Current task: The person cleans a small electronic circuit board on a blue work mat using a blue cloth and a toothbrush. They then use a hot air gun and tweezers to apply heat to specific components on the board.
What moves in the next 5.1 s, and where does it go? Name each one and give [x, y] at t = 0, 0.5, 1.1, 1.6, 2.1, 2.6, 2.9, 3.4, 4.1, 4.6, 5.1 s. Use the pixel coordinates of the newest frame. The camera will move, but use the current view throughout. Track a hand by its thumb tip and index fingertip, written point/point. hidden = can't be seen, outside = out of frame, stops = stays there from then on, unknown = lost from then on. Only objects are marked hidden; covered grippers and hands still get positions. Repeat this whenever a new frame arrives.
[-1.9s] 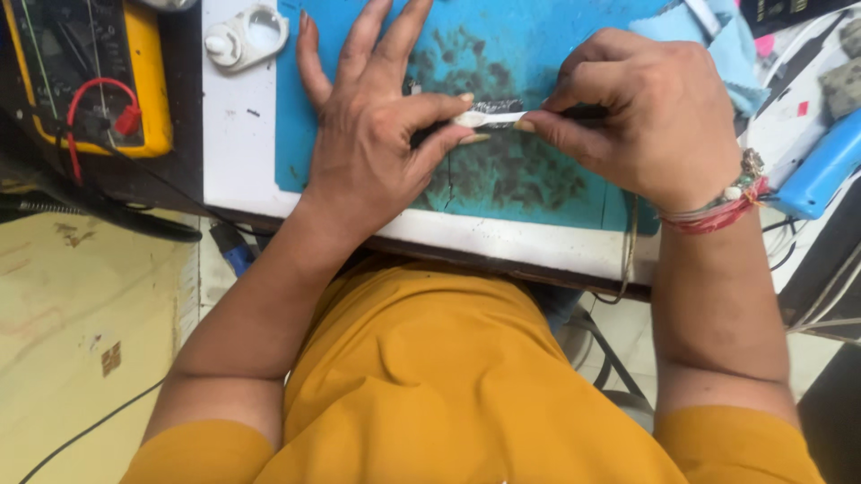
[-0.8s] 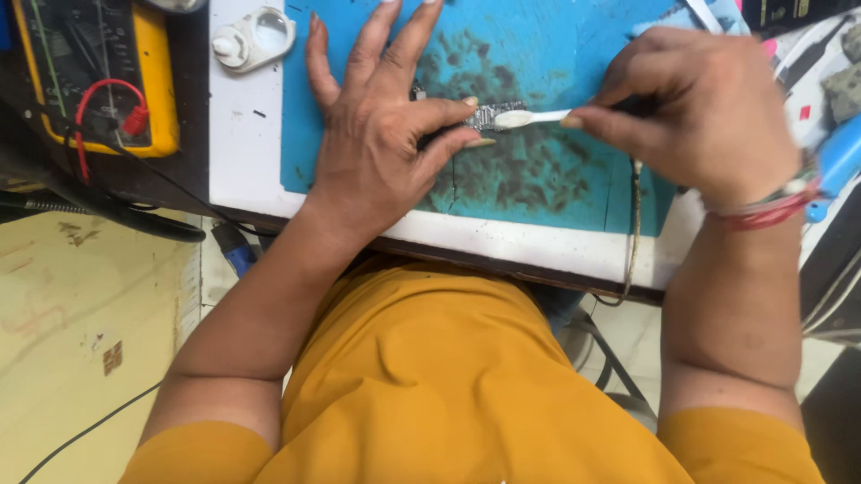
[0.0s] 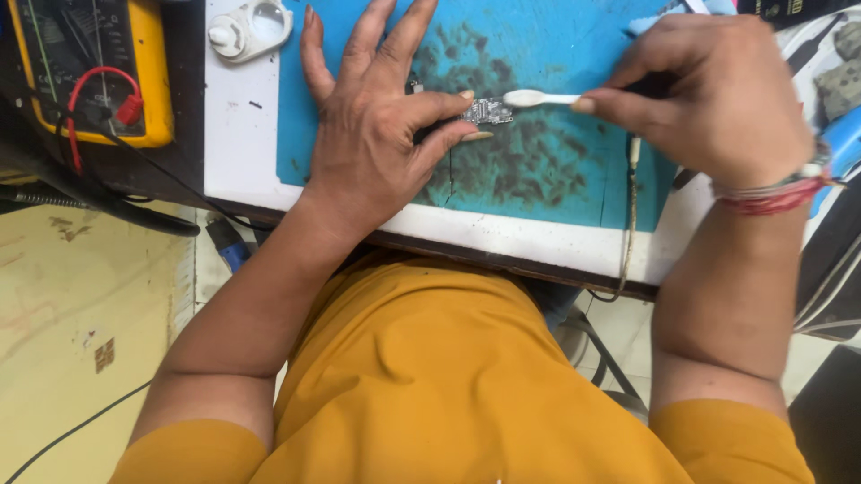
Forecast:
small circuit board: [482, 112] [481, 111] [470, 113] [471, 98] [474, 98] [470, 106] [471, 100] [492, 100] [474, 98] [478, 97] [479, 114]
white-headed toothbrush: [568, 100] [600, 60] [592, 70] [569, 105] [543, 131] [511, 137] [495, 122] [506, 137] [569, 109] [514, 118] [513, 100]
left hand: [476, 138]/[465, 112] [470, 135]/[466, 106] [452, 140]/[446, 114] [472, 144]/[455, 63] [491, 160]/[470, 54] [487, 163]/[470, 62] [493, 161]/[473, 58] [490, 160]/[480, 61] [496, 155]/[463, 40] [490, 162]/[478, 50] [486, 165]/[483, 52]
right hand: [576, 106]/[608, 90] [633, 72]/[652, 65] [625, 75]/[649, 70] [585, 108]/[617, 91] [557, 136]/[585, 115] [545, 137]/[575, 115] [532, 124]/[562, 110] [522, 139]/[552, 120] [585, 119]/[601, 101] [540, 126]/[568, 111] [535, 115]/[564, 102]

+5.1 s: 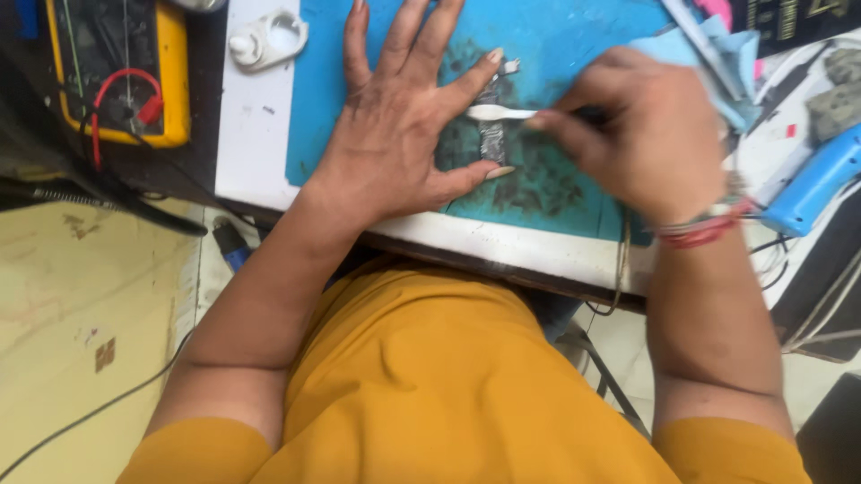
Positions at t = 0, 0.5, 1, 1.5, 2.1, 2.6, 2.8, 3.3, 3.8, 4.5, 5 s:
small circuit board: [491, 126] [492, 113] [497, 120] [492, 122] [494, 123] [485, 133] [488, 132] [487, 120] [487, 149] [489, 148] [490, 134]
white-headed toothbrush: [525, 114] [528, 128] [528, 137] [549, 136] [528, 136] [530, 114] [502, 113] [476, 138] [469, 117] [659, 108] [671, 95]
left hand: [497, 175]/[496, 68] [493, 176]/[496, 67] [498, 175]/[500, 68] [502, 179]/[500, 73] [500, 183]/[504, 74] [496, 195]/[484, 65] [499, 194]/[487, 72] [495, 186]/[485, 75] stops
right hand: [545, 129]/[574, 117] [546, 138]/[579, 127] [544, 148]/[574, 133] [553, 146]/[584, 127] [535, 140]/[569, 125] [549, 120]/[574, 110] [527, 133]/[529, 117] [501, 138]/[495, 133] [483, 128]/[487, 114] [512, 127]/[493, 127] [500, 126]/[500, 119]

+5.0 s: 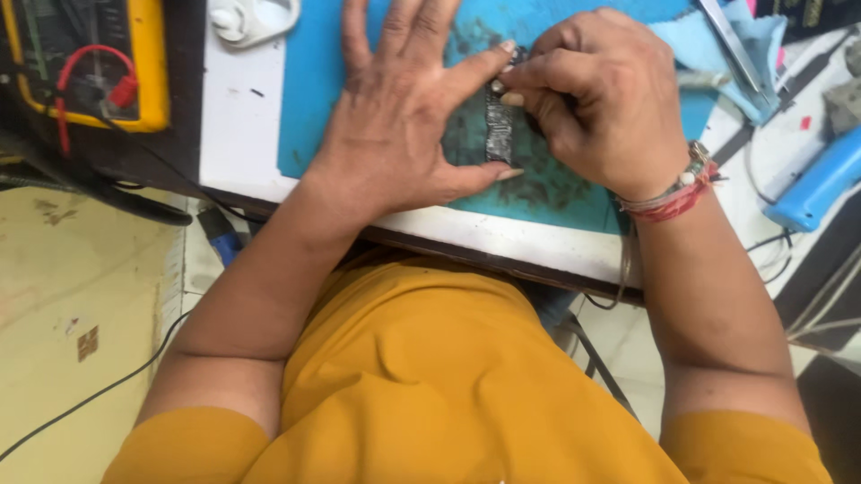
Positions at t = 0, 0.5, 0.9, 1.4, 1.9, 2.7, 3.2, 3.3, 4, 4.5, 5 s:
small circuit board: [499, 117] [502, 113] [497, 106] [498, 105] [500, 94] [497, 102] [497, 91] [498, 92] [496, 101] [499, 93] [499, 142]
white-headed toothbrush: [694, 79] [691, 81] [694, 110] [709, 91] [683, 112] [677, 127] [683, 125] [686, 132] [690, 111] [689, 120] [670, 134]
right hand: [512, 108]/[513, 101] [519, 107]/[513, 102] [523, 117]/[519, 106] [518, 123]/[514, 110] [510, 134]/[502, 122] [506, 150]/[499, 134] [509, 123]/[513, 117] [514, 124]/[514, 115] [500, 127]/[506, 109] [499, 128]/[500, 107] [498, 128]/[503, 115]

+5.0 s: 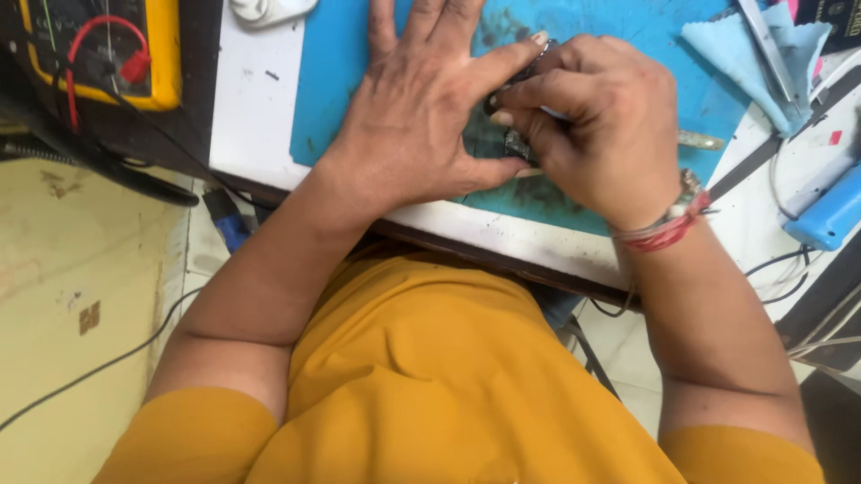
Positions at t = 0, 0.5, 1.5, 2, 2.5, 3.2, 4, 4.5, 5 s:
small circuit board: [515, 140] [517, 89] [516, 133] [522, 86] [517, 100] [522, 88] [511, 104] [514, 103] [519, 97]
white-headed toothbrush: [691, 138] [695, 136] [504, 96] [716, 132] [516, 117] [720, 97] [522, 107] [576, 48] [623, 13]
left hand: [519, 165]/[532, 46] [522, 161]/[540, 40] [518, 168]/[532, 42] [520, 167]/[531, 43] [521, 168]/[533, 43] [517, 168]/[529, 48] [513, 166]/[529, 42] [511, 167]/[534, 25] [510, 162]/[511, 55]
right hand: [516, 126]/[523, 112] [506, 128]/[524, 118] [519, 121]/[534, 113] [526, 117]/[539, 105] [532, 125]/[533, 110] [525, 121]/[531, 107] [533, 120]/[539, 101] [600, 66]/[610, 60] [637, 45]/[646, 40]

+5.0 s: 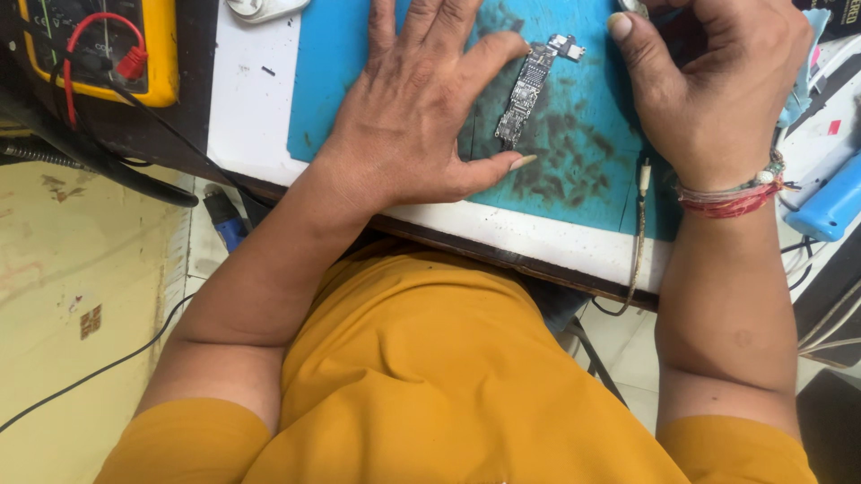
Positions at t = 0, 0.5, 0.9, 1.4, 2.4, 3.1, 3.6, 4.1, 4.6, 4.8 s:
white-headed toothbrush: [632, 7] [643, 21] [646, 24] [658, 31] [649, 34] [640, 8] [709, 144] stops
metal tweezers: [771, 39] [771, 39] [771, 39] [771, 39] [771, 39] [771, 39] [771, 39] [738, 39] [707, 38] [732, 53]
left hand: [516, 158]/[518, 49] [502, 153]/[495, 75] [513, 145]/[502, 65] [497, 151]/[510, 99] [522, 157]/[523, 80] [481, 48]/[487, 13] [329, 32]/outside [373, 56]/outside [514, 148]/[490, 98] [503, 132]/[498, 79]
right hand: [646, 38]/[657, 33] [642, 45]/[657, 35] [641, 43]/[659, 34] [638, 38]/[658, 29] [637, 44]/[658, 42] [652, 37]/[673, 19] [796, 28]/[793, 40] [768, 70]/[770, 74] [735, 54]/[731, 50] [661, 51]/[657, 50]

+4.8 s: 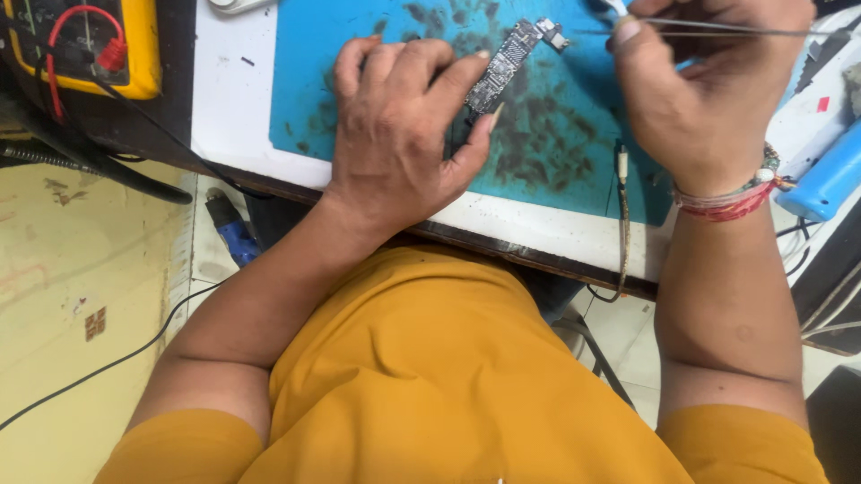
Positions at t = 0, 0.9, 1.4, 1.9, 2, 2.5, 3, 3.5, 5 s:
metal tweezers: [700, 30] [638, 53] [621, 61] [626, 59] [615, 65] [621, 62] [625, 58] [624, 60] [619, 75]
left hand: [484, 123]/[475, 69] [472, 100]/[478, 78] [475, 99]/[481, 78] [475, 100]/[481, 79] [475, 101]/[480, 78] [474, 103]/[483, 76] [475, 101]/[487, 75] [475, 101]/[487, 75] [499, 123]/[484, 21]
right hand: [635, 33]/[631, 32] [537, 46]/[544, 47] [532, 53]/[536, 50] [535, 56]/[537, 52] [533, 55]/[537, 52] [532, 49]/[540, 50] [534, 47]/[541, 51] [536, 50]/[540, 50] [548, 60]/[552, 49]

